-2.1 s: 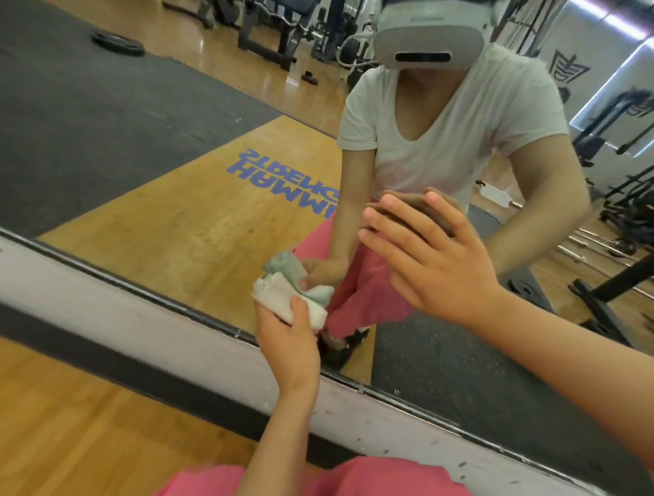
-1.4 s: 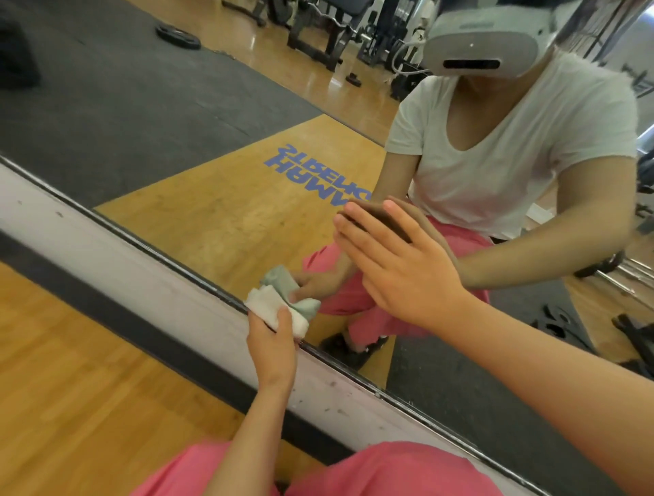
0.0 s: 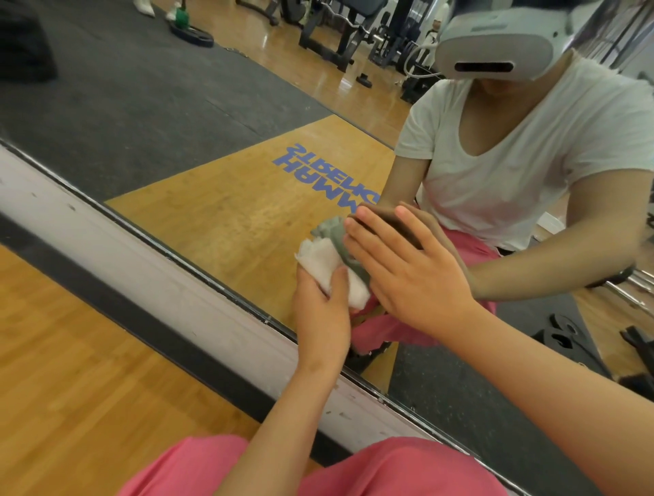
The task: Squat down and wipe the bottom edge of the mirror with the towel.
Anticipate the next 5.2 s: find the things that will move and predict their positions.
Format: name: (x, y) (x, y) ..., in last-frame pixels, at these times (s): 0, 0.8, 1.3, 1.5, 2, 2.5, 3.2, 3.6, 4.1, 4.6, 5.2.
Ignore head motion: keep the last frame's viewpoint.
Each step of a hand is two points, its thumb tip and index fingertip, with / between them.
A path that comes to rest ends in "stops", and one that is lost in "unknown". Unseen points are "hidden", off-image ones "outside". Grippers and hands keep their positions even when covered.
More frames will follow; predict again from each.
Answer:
folded white towel: (330, 271) (284, 269) (280, 276) (306, 239) (297, 252) (275, 272) (274, 260) (259, 299) (265, 277) (271, 257) (225, 287)
left hand: (336, 268)/(326, 251) (289, 267)/(285, 261) (283, 270)/(282, 267) (312, 236)/(312, 234) (299, 246)/(296, 239) (280, 269)/(276, 263) (279, 256)/(278, 252) (261, 296)/(258, 291) (268, 273)/(266, 271) (276, 249)/(276, 247) (228, 285)/(225, 289)
right hand: (374, 251)/(355, 216) (377, 251)/(355, 218) (375, 253)/(354, 218) (376, 252)/(356, 217) (376, 252)/(355, 217) (355, 257)/(332, 228) (348, 251)/(326, 218) (348, 252)/(327, 221) (340, 247)/(326, 220) (342, 247)/(326, 219) (346, 246)/(328, 214)

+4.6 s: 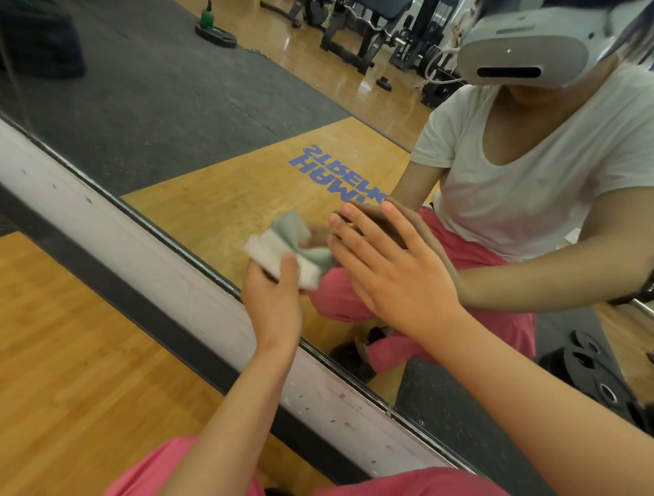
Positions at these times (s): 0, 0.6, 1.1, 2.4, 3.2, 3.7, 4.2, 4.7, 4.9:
folded white towel: (281, 259) (234, 287) (274, 175) (244, 184) (218, 221) (236, 164) (238, 179) (214, 247) (209, 274)
left hand: (287, 251)/(286, 249) (237, 285)/(233, 289) (284, 173)/(285, 174) (247, 180)/(249, 178) (221, 214)/(220, 210) (247, 154)/(247, 150) (247, 168)/(244, 161) (214, 241)/(206, 237) (207, 270)/(209, 274)
right hand: (355, 252)/(340, 222) (360, 252)/(342, 217) (325, 196)/(309, 155) (328, 197)/(309, 153) (274, 176)/(269, 141) (280, 184)/(268, 137) (278, 185)/(261, 157) (259, 174)/(245, 156) (259, 179)/(247, 169)

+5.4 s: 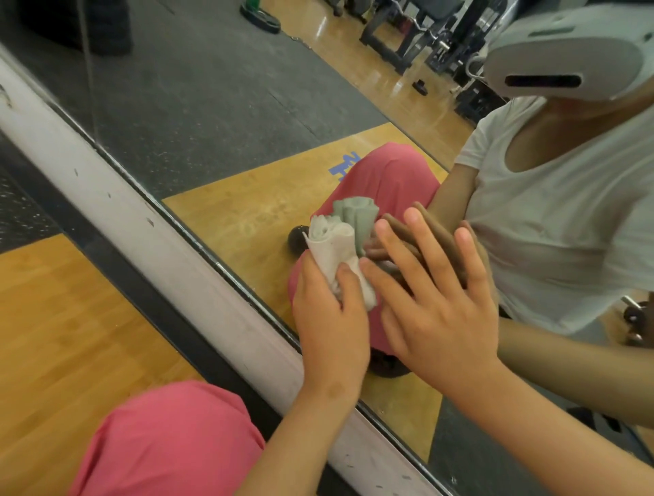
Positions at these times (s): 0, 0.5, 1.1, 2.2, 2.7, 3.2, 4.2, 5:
folded white towel: (337, 258) (255, 306) (317, 226) (273, 202) (227, 272) (300, 167) (288, 176) (219, 254)
left hand: (342, 257)/(346, 231) (258, 307)/(257, 312) (323, 222)/(324, 209) (279, 197)/(280, 191) (229, 275)/(230, 274) (310, 164)/(308, 175) (294, 169)/(297, 183) (221, 256)/(221, 254)
right hand: (391, 274)/(375, 248) (397, 278)/(383, 226) (400, 278)/(386, 225) (347, 224)/(332, 182) (345, 221)/(334, 182) (348, 217)/(336, 165) (345, 219)/(333, 189) (316, 187)/(307, 126)

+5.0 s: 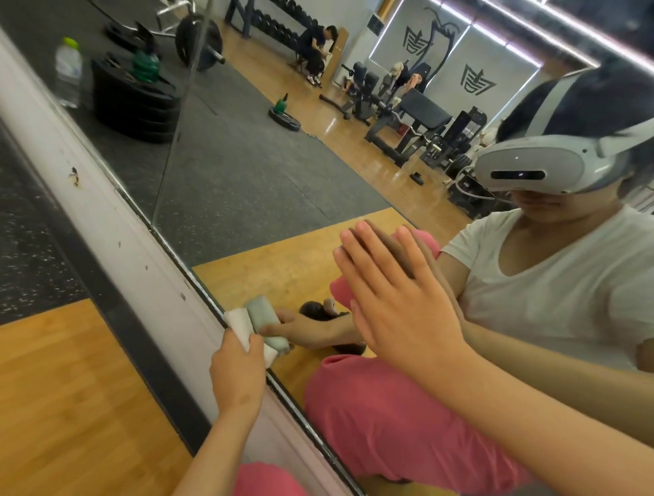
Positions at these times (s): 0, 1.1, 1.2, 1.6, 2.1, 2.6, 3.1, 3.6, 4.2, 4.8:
folded white towel: (248, 334) (234, 332) (238, 325) (294, 223) (238, 265) (229, 272) (284, 188) (211, 272) (229, 231) (255, 180)
left hand: (250, 337)/(248, 334) (233, 332)/(232, 332) (238, 326)/(236, 326) (301, 221)/(303, 225) (242, 265)/(240, 258) (233, 271)/(234, 271) (291, 185)/(289, 190) (216, 271)/(214, 270) (234, 230)/(232, 223) (259, 180)/(261, 175)
right hand: (358, 289)/(352, 238) (355, 286)/(344, 235) (352, 273)/(339, 222) (345, 256)/(336, 208) (343, 255)/(337, 209) (330, 219)/(333, 176) (337, 219)/(332, 174) (303, 241)/(297, 198) (287, 206)/(284, 179) (283, 172)/(284, 138)

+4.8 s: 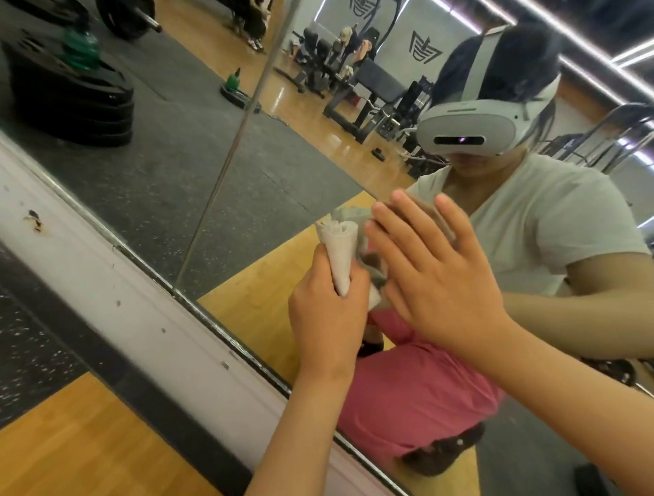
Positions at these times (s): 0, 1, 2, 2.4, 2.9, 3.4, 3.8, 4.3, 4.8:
folded white towel: (342, 258) (317, 241) (323, 232) (323, 228) (314, 224) (359, 158) (294, 238) (348, 154) (297, 202)
left hand: (353, 261)/(345, 249) (326, 239)/(317, 224) (311, 237)/(333, 247) (285, 161)/(256, 99) (333, 118)/(339, 31) (331, 119)/(344, 26) (320, 99)/(343, 18) (319, 102)/(342, 19) (281, 32)/outside
right hand: (387, 254)/(378, 209) (383, 256)/(376, 210) (357, 268)/(351, 262) (361, 239)/(356, 248) (341, 238)/(334, 229) (419, 161)/(387, 179) (338, 243)/(321, 251) (388, 174)/(376, 165) (338, 204)/(324, 211)

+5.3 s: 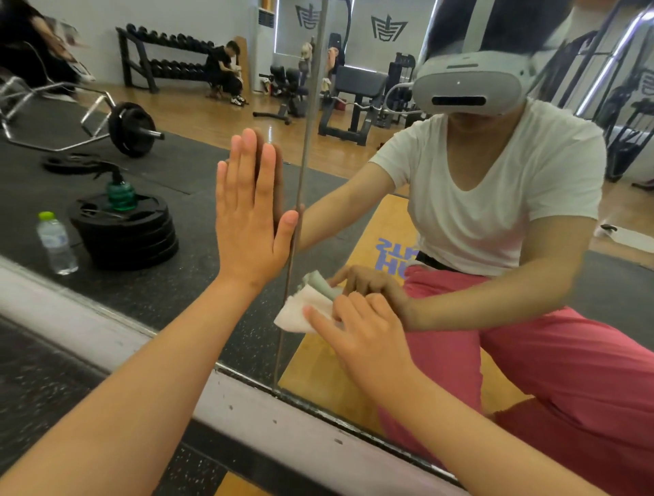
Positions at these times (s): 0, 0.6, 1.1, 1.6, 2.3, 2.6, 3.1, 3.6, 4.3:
folded white towel: (307, 312) (291, 309) (308, 279) (307, 351) (335, 370) (354, 391) (372, 382) (352, 392) (376, 390)
left hand: (294, 197)/(257, 141) (296, 204)/(257, 144) (297, 207)/(261, 146) (291, 228)/(261, 174) (294, 290)/(281, 249) (294, 291)/(281, 251) (295, 291)/(282, 252) (356, 389)/(333, 393) (371, 382)/(360, 367)
right hand: (344, 304)/(318, 303) (326, 299)/(312, 299) (335, 273)/(329, 272) (335, 336)/(328, 344) (360, 355)/(356, 364) (380, 375)/(374, 384) (397, 368)/(392, 377) (380, 377)/(377, 393) (436, 391)/(412, 370)

